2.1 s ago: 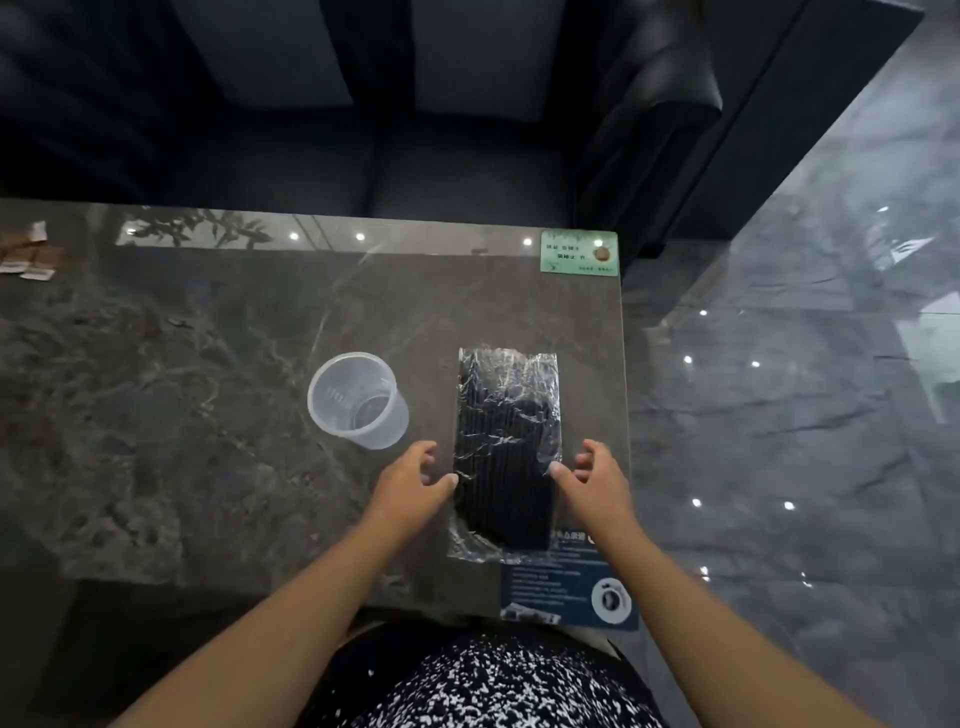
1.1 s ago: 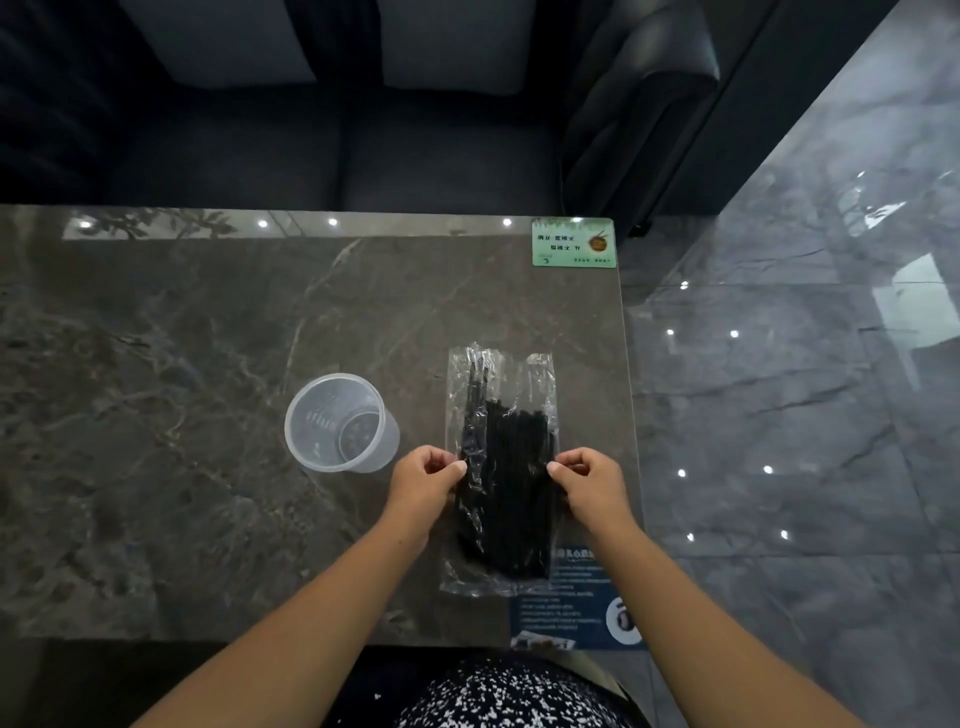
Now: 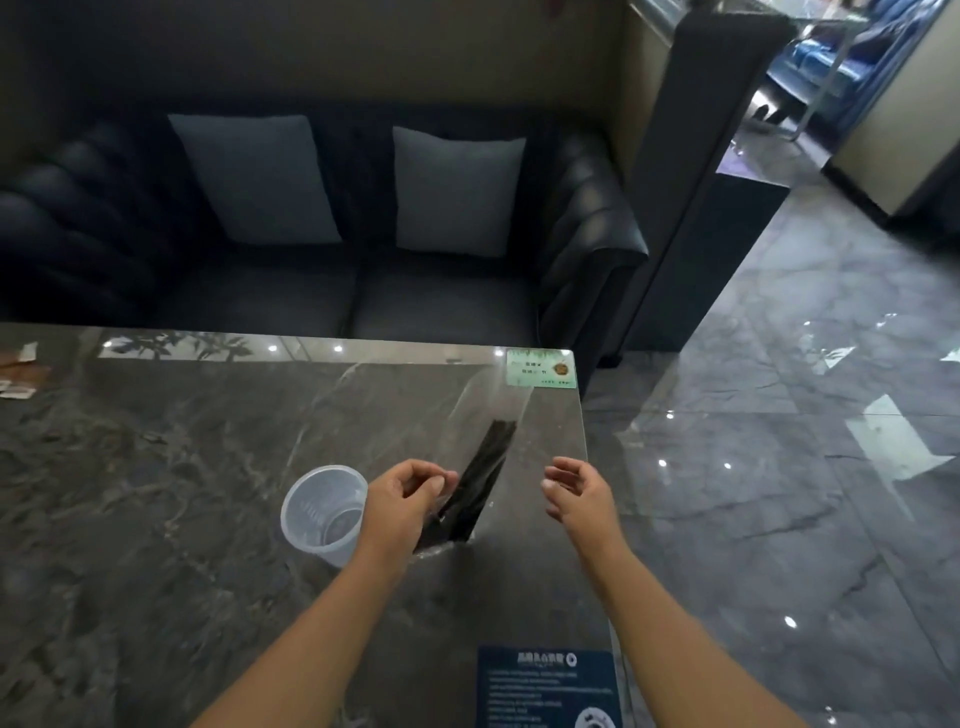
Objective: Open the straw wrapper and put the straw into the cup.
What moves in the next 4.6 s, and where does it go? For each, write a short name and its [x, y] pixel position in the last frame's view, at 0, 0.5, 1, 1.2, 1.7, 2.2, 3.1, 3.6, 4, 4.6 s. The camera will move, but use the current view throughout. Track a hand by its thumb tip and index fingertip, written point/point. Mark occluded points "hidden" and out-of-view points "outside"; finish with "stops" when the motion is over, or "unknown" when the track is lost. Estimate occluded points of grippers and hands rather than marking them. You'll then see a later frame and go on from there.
clear plastic straw bag: [474, 462] [470, 457] [503, 497] [503, 491] [516, 480] [471, 475] [472, 479] [447, 473] [440, 473] [475, 462]
bundle of black straws: [471, 488] [477, 494] [505, 512] [500, 516] [527, 524] [480, 512] [482, 517] [461, 513] [455, 523] [465, 515]
left hand: [439, 487]/[448, 484] [420, 472]/[423, 468] [458, 515]/[465, 506] [455, 522]/[459, 501] [474, 489]/[479, 466] [443, 484]/[442, 440] [464, 491]/[470, 471] [427, 473]/[475, 467] [424, 482]/[464, 458] [447, 467]/[447, 439]
right hand: [541, 484]/[549, 464] [508, 472]/[509, 465] [532, 511]/[541, 508] [538, 524]/[535, 520] [544, 447]/[540, 466] [536, 465]/[534, 478] [527, 471]/[530, 488] [460, 470]/[477, 489] [462, 475]/[484, 491] [528, 443]/[535, 458]

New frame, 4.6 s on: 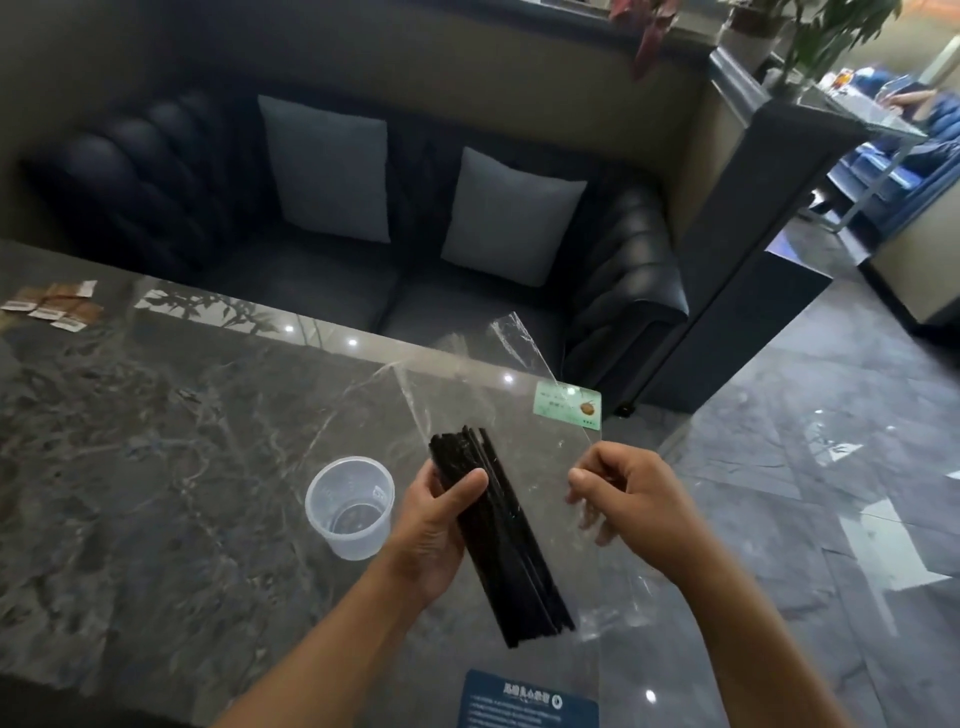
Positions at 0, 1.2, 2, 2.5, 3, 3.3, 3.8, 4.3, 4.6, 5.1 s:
clear plastic straw bag: [518, 483] [507, 482] [469, 495] [451, 488] [447, 479] [441, 469] [424, 450] [401, 428] [391, 420] [439, 378]
bundle of black straws: [501, 533] [498, 522] [482, 535] [464, 521] [465, 514] [456, 502] [420, 492] [368, 486] stops
left hand: [497, 483]/[490, 456] [468, 450]/[476, 451] [429, 491]/[439, 486] [415, 486]/[423, 489] [408, 483]/[424, 482] [402, 473]/[422, 474] [392, 472]/[424, 470] [378, 467]/[429, 472] [376, 465]/[435, 470] [418, 453]/[462, 453]
right hand: [571, 475]/[575, 491] [573, 521]/[553, 513] [534, 503]/[511, 507] [505, 473]/[482, 478] [497, 453]/[475, 459] [491, 437]/[473, 447] [471, 408]/[453, 424] [437, 373]/[423, 395] [413, 365]/[404, 389] [469, 327]/[458, 355]

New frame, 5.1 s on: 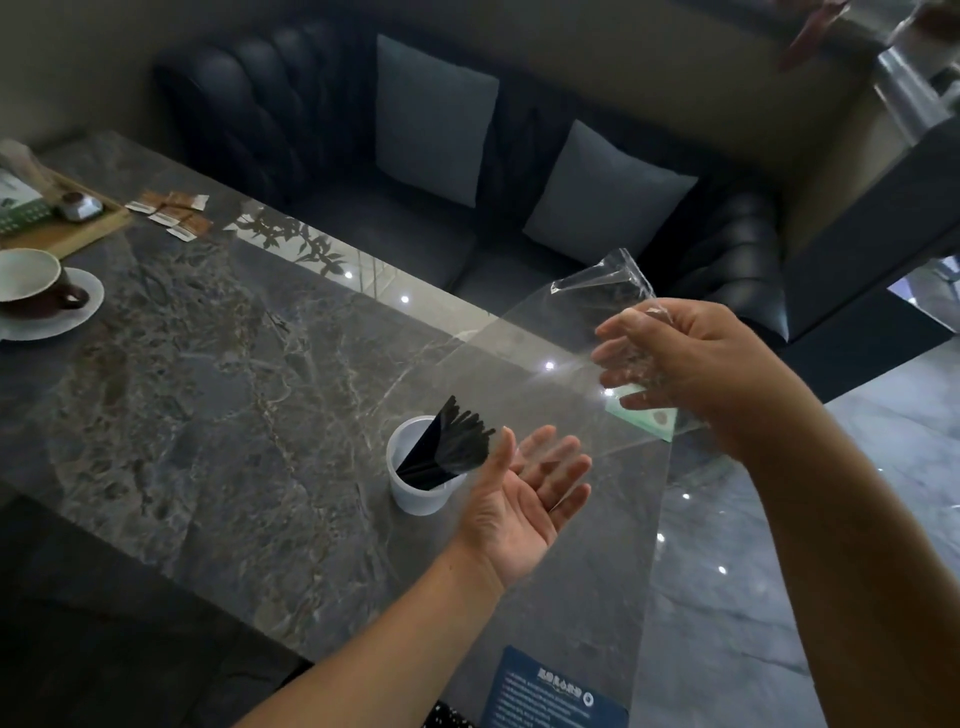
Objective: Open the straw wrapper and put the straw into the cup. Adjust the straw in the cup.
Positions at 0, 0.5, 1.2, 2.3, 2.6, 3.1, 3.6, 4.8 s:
clear plastic straw bag: [573, 360] [709, 409] [605, 418] [330, 359] [318, 357] [294, 408] [298, 439] [300, 441]
left hand: [522, 430]/[556, 438] [646, 456]/[643, 433] [559, 359]/[562, 356] [306, 251]/[312, 262] [278, 291]/[264, 320] [259, 365]/[249, 379] [274, 405]/[263, 403] [243, 470]/[276, 387]
right hand: [620, 314]/[598, 340] [878, 412]/[832, 412] [665, 561]/[645, 548] [413, 332]/[383, 347] [393, 333]/[366, 349] [348, 398]/[335, 416] [350, 432]/[350, 441] [286, 498]/[350, 426]

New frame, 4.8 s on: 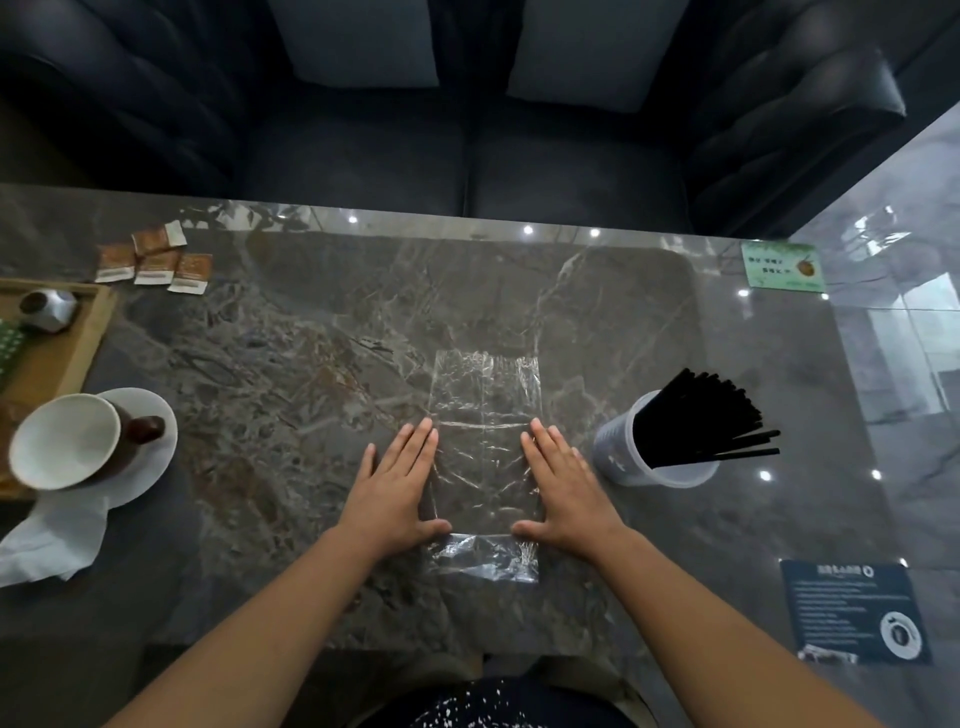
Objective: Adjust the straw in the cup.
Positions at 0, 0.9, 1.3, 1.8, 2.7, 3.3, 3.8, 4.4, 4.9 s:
bundle of black straws: [693, 423] [693, 423] [693, 423] [693, 423] [692, 418] [696, 419] [690, 415] [707, 416] [728, 421]
left hand: [455, 523]/[430, 424] [498, 487]/[482, 404] [626, 465]/[604, 394] [702, 452]/[648, 368] [669, 403]/[680, 384] [669, 429]/[677, 388] [658, 408]/[670, 396] [661, 403]/[672, 403] [680, 406]/[687, 405]
right hand: [511, 528]/[527, 428] [519, 489]/[539, 401] [678, 494]/[677, 430] [745, 485]/[769, 454] [692, 397]/[685, 403] [683, 406]/[682, 378] [679, 402]/[674, 396] [684, 391]/[691, 399] [701, 368]/[696, 365]

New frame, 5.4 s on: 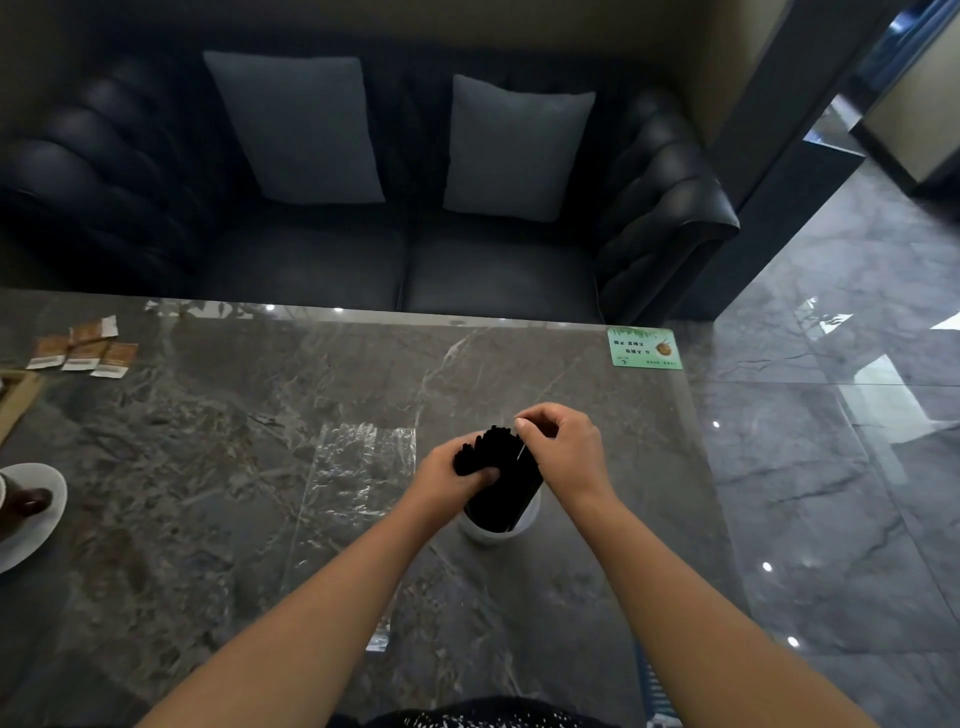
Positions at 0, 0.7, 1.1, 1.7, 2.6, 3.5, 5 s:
bundle of black straws: [499, 479] [518, 549] [518, 549] [518, 549] [518, 549] [518, 549] [503, 477]
single black straw: hidden [519, 438] [530, 482] [524, 507] [521, 499] [543, 477] hidden
left hand: [492, 478]/[500, 446] [500, 419]/[539, 440] [535, 424]/[551, 434] [536, 472]/[537, 448] [508, 524]/[533, 500] [467, 492]/[459, 466] [494, 472]/[500, 462]
right hand: [521, 421]/[516, 425] [526, 384]/[521, 382] [535, 510]/[529, 492] [591, 436]/[586, 411] [545, 415]/[545, 404] [570, 439]/[575, 437] [499, 463]/[502, 465]

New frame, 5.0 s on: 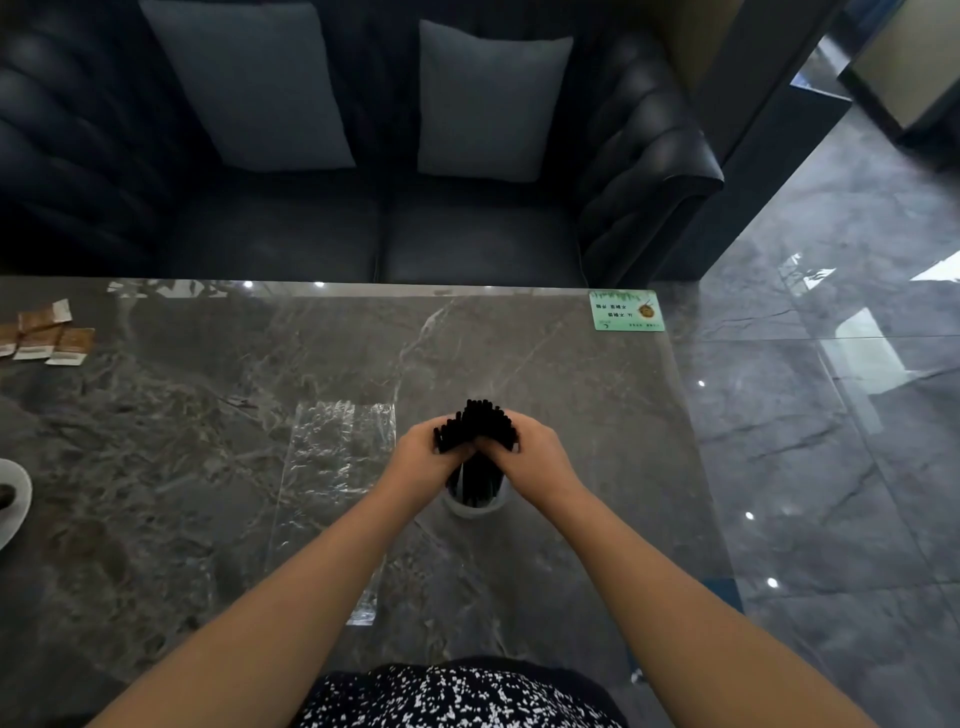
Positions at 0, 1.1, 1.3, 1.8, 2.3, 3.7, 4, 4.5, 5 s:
single black straw: hidden hidden hidden hidden hidden [501, 430] [506, 440] [518, 448] [537, 443]
left hand: [474, 444]/[479, 434] [471, 443]/[472, 439] [469, 446]/[473, 431] [469, 403]/[474, 405] [481, 352]/[484, 346] [441, 507]/[454, 493] [465, 524]/[472, 515] [487, 525]/[499, 523] [435, 474]/[441, 469]
right hand: [478, 436]/[482, 437] [486, 435]/[485, 431] [484, 441]/[483, 432] [487, 439]/[495, 414] [470, 388]/[480, 352] [535, 366]/[530, 373] [528, 362]/[522, 356] [546, 361]/[540, 356] [578, 380]/[576, 381]

